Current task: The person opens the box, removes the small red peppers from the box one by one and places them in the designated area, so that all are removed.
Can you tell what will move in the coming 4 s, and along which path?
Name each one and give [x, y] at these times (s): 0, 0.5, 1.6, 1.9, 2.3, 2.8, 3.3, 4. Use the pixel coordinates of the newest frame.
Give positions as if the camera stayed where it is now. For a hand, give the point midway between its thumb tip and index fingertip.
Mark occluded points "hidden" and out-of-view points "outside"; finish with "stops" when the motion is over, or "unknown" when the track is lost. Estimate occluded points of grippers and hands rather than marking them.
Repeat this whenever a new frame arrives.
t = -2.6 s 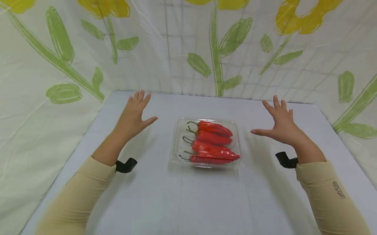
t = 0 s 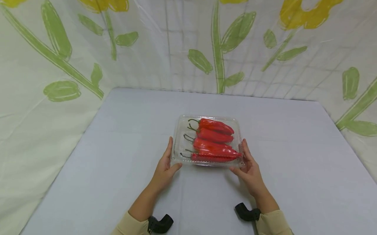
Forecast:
clear plastic clamshell box: [208, 140] [208, 140] [208, 140] [209, 140] [208, 139] [208, 139] [208, 138] [207, 132]
left hand: [174, 151] [174, 151] [173, 150] [173, 150] [173, 150] [172, 149] [166, 141] [174, 112]
right hand: [234, 154] [234, 154] [238, 155] [238, 155] [238, 155] [238, 155] [241, 146] [235, 113]

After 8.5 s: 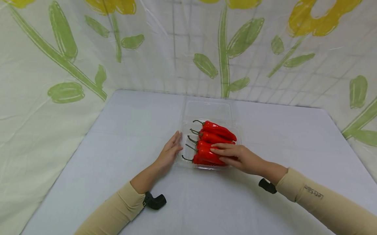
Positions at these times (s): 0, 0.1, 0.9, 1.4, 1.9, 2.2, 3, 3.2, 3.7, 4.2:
red pepper with green stem: [213, 154] [214, 153] [229, 133] [248, 114] [250, 111] [248, 110] [245, 115] stops
right hand: [215, 156] [215, 154] [230, 131] [249, 110] [251, 107] [249, 107] [247, 113] [248, 113] [248, 107] [237, 112]

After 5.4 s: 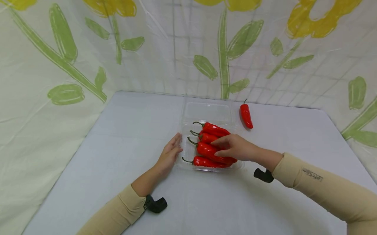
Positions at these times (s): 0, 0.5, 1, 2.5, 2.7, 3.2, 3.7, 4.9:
red pepper with green stem: [213, 152] [210, 152] [210, 153] [222, 135] [225, 135] [241, 125] [258, 118] [263, 112]
right hand: [212, 150] [206, 154] [206, 155] [220, 133] [223, 132] [240, 120] [259, 112] [263, 107]

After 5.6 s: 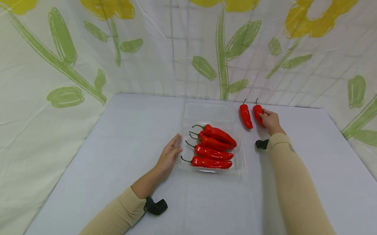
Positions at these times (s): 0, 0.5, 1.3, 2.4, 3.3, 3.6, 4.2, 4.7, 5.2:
red pepper with green stem: [215, 143] [215, 143] [215, 143] [215, 143] [213, 143] [212, 144] [212, 145] [209, 149] [214, 141]
right hand: [260, 111] [261, 113] [259, 100] [214, 137] [214, 149] [214, 151] [212, 149] [205, 149] [210, 143]

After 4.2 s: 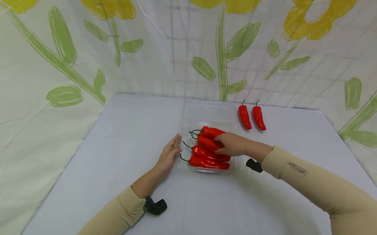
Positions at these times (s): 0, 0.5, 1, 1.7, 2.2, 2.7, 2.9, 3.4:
red pepper with green stem: [211, 145] [209, 150] [213, 141] [219, 138] [243, 125] [261, 119] [265, 119] [274, 113]
right hand: [212, 149] [205, 149] [210, 144] [217, 140] [244, 123] [262, 116] [267, 115] [275, 109]

